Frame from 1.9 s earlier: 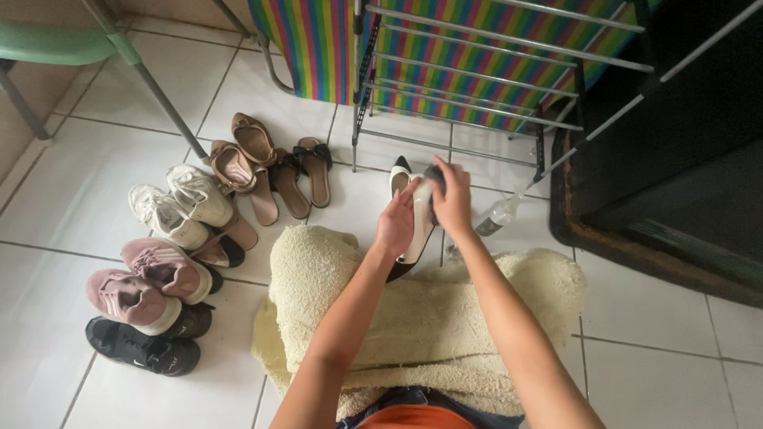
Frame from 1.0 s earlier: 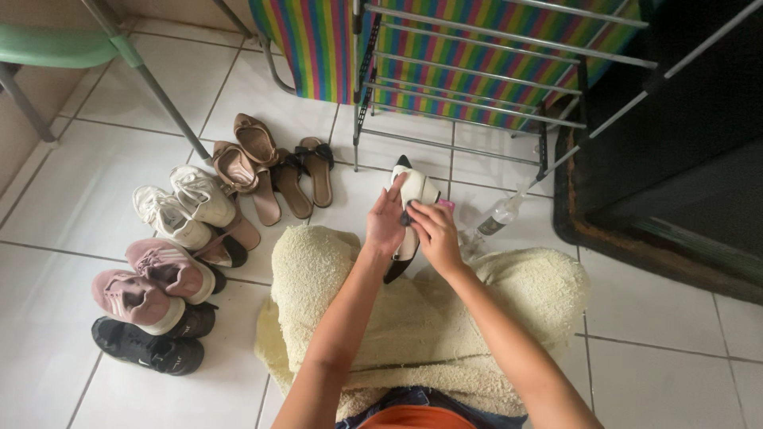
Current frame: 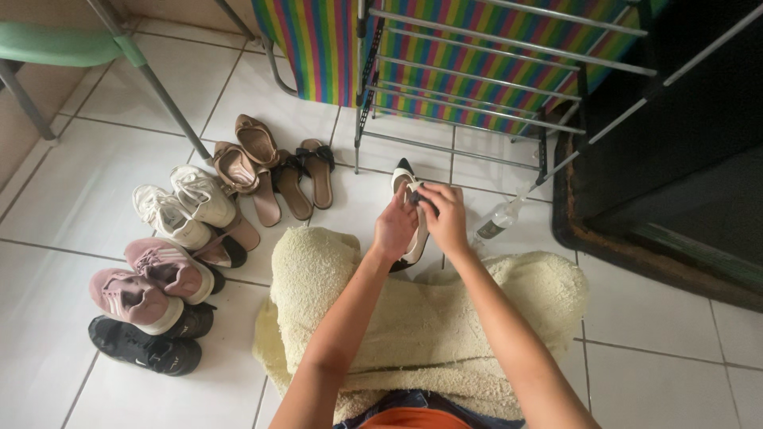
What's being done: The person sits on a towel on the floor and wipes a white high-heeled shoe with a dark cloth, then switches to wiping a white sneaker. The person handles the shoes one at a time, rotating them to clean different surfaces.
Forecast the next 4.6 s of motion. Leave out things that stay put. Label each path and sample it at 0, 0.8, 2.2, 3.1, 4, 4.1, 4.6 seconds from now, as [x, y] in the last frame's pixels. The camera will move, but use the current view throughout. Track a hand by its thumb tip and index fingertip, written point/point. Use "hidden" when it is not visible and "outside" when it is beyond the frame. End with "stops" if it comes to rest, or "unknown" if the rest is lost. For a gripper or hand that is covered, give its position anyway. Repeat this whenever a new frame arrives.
white high-heeled shoe with black toe: [416, 229] [410, 219] [422, 204] [440, 204] [437, 205] [437, 204] [438, 196]
dark cloth: [416, 197] [422, 204] [418, 229] [445, 206] [459, 187] [467, 186] [427, 206]
left hand: [395, 197]/[407, 182] [396, 197]/[397, 182] [395, 195]/[399, 183] [408, 197]/[406, 198] [402, 197]/[400, 211] [402, 197]/[401, 210] [394, 194]/[398, 203]
right hand: [422, 201]/[419, 187] [424, 204]/[423, 194] [415, 225]/[417, 218] [443, 205]/[445, 196] [455, 190]/[458, 183] [463, 187]/[467, 181] [426, 210]/[428, 204]

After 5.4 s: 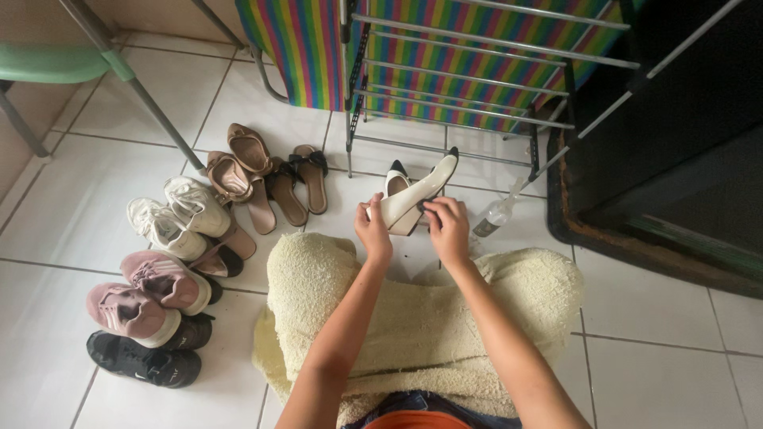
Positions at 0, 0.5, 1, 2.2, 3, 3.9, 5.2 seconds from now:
dark cloth: [427, 209] [394, 226] [419, 206] [413, 215] [399, 230] [403, 216] [421, 203]
left hand: [375, 198]/[381, 205] [368, 200]/[374, 208] [368, 198]/[375, 210] [368, 201]/[374, 214] [366, 210]/[378, 209] [385, 199]/[401, 202] [389, 203]/[402, 204]
right hand: [427, 212]/[428, 204] [398, 232]/[396, 226] [422, 207]/[421, 200] [415, 213]/[413, 206] [403, 243]/[395, 236] [403, 223]/[400, 218] [422, 209]/[421, 203]

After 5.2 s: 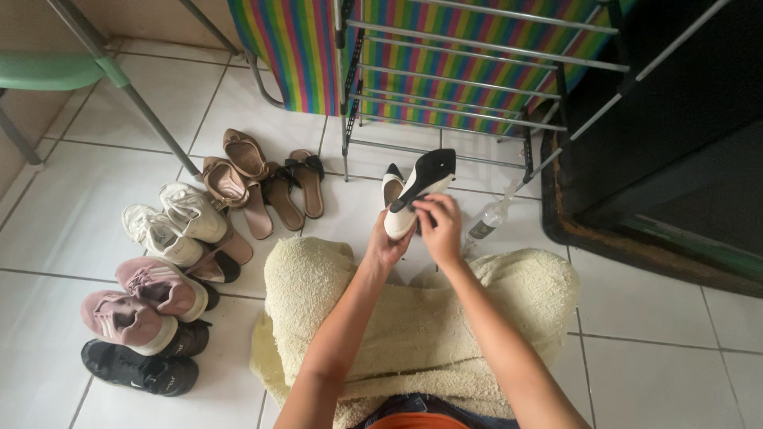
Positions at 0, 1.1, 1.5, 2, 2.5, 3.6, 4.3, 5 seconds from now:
white high-heeled shoe with black toe: [417, 191] [422, 190] [418, 192] [418, 190] [393, 198] [352, 185] [368, 179] [364, 169]
dark cloth: [418, 205] [467, 197] [456, 200] [450, 198] [436, 218] [400, 239] [408, 240] [424, 226]
pink and white plastic packet: [430, 213] [430, 213] [430, 213] [430, 213] [430, 213] [430, 213] [430, 213] [466, 199]
left hand: [387, 205]/[400, 206] [388, 205]/[398, 203] [400, 208]/[393, 198] [410, 214]/[399, 198] [396, 216]/[383, 205] [377, 221]/[380, 217] [381, 223]/[383, 224] [381, 219]/[382, 209]
right hand: [419, 211]/[418, 204] [468, 184]/[473, 180] [457, 188]/[459, 180] [469, 185]/[470, 171] [446, 206]/[451, 185] [406, 219]/[404, 205] [414, 220]/[412, 219] [437, 205]/[443, 194]

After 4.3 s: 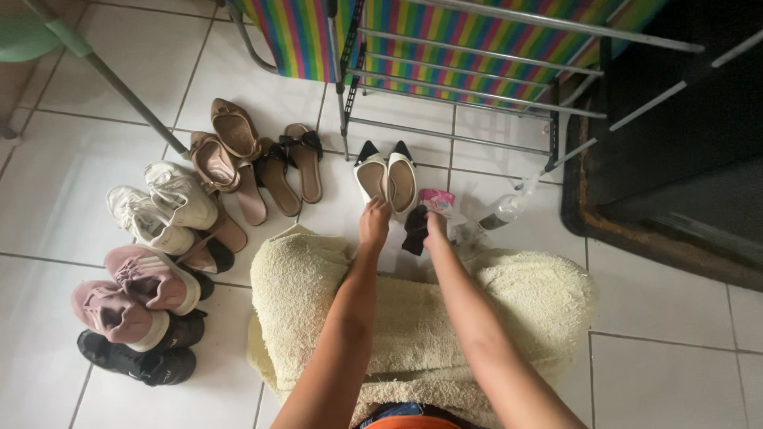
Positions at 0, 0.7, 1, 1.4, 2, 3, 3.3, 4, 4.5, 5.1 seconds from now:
dark cloth: [415, 229] [432, 214] [422, 191] [322, 186] [295, 185] [233, 197] [249, 182] [423, 146] [418, 192] [444, 202]
white lace-up sneaker: [181, 195] [181, 195] [181, 195] [181, 195] [181, 195] [165, 209] [196, 190] [380, 177] [405, 176] [415, 183]
pink and white plastic packet: [436, 201] [480, 189] stops
left hand: [386, 212]/[389, 212] [386, 207]/[388, 197] [380, 196]/[374, 183] [294, 174]/[294, 178] [265, 172]/[265, 172] [188, 227]/[182, 222] [196, 201]/[184, 191] [338, 165]/[343, 162] [358, 192]/[357, 203] [367, 200]/[365, 205]
right hand: [422, 207]/[420, 206] [447, 193]/[455, 179] [430, 175]/[432, 159] [322, 179]/[323, 157] [286, 173]/[288, 162] [227, 191]/[230, 172] [253, 173]/[253, 162] [446, 131]/[436, 118] [424, 196]/[432, 171] [448, 188]/[456, 178]

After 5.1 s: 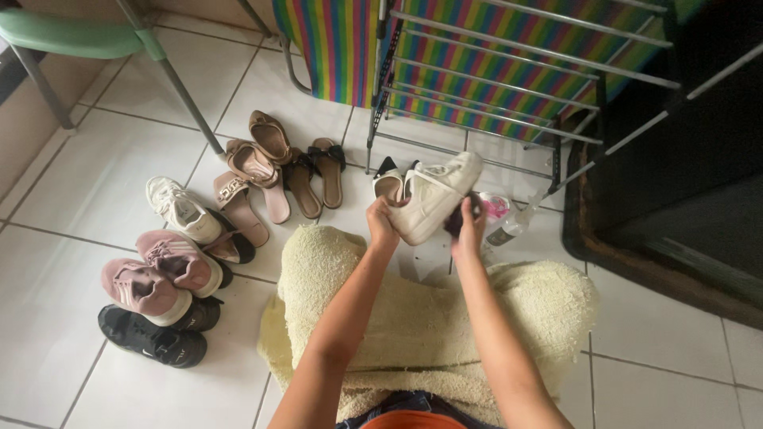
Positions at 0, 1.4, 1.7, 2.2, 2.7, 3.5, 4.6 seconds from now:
dark cloth: [460, 216] [426, 210] [425, 215] [427, 212] [433, 201] [444, 211] [437, 207]
white lace-up sneaker: [434, 197] [405, 199] [406, 202] [409, 205] [413, 203] [421, 209] [423, 203]
left hand: [388, 209]/[386, 213] [406, 194]/[405, 190] [409, 192]/[404, 191] [413, 195]/[404, 193] [416, 195]/[403, 189] [422, 201]/[420, 194] [417, 199]/[420, 192]
right hand: [465, 202]/[472, 195] [421, 215]/[423, 203] [423, 221]/[422, 208] [428, 220]/[426, 209] [427, 198]/[429, 191] [439, 209]/[440, 202] [436, 205]/[435, 200]

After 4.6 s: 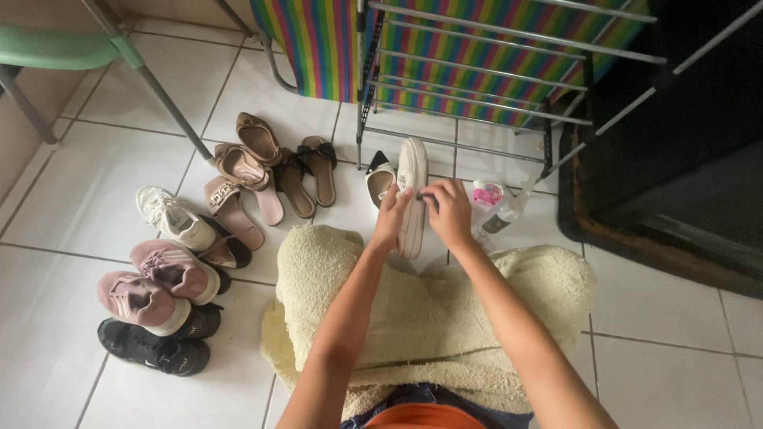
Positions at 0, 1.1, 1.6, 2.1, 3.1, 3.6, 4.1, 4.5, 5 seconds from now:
dark cloth: [427, 199] [412, 224] [417, 186] [407, 232] [434, 170] [414, 228] [460, 210] [455, 221] [462, 225]
white lace-up sneaker: [411, 195] [401, 192] [406, 197] [392, 189] [415, 199] [408, 193] [426, 189] [439, 185] [444, 193]
left hand: [407, 192]/[409, 184] [394, 186]/[397, 193] [401, 188]/[405, 184] [385, 185]/[389, 191] [411, 195]/[404, 187] [401, 192]/[403, 184] [412, 195]/[406, 192] [437, 215]/[433, 205] [421, 200]/[424, 198]
right hand: [425, 197]/[425, 192] [415, 228]/[411, 221] [416, 187]/[417, 180] [410, 239]/[409, 231] [432, 169]/[433, 162] [417, 236]/[415, 226] [475, 194]/[469, 191] [455, 194]/[456, 191] [461, 198]/[469, 196]

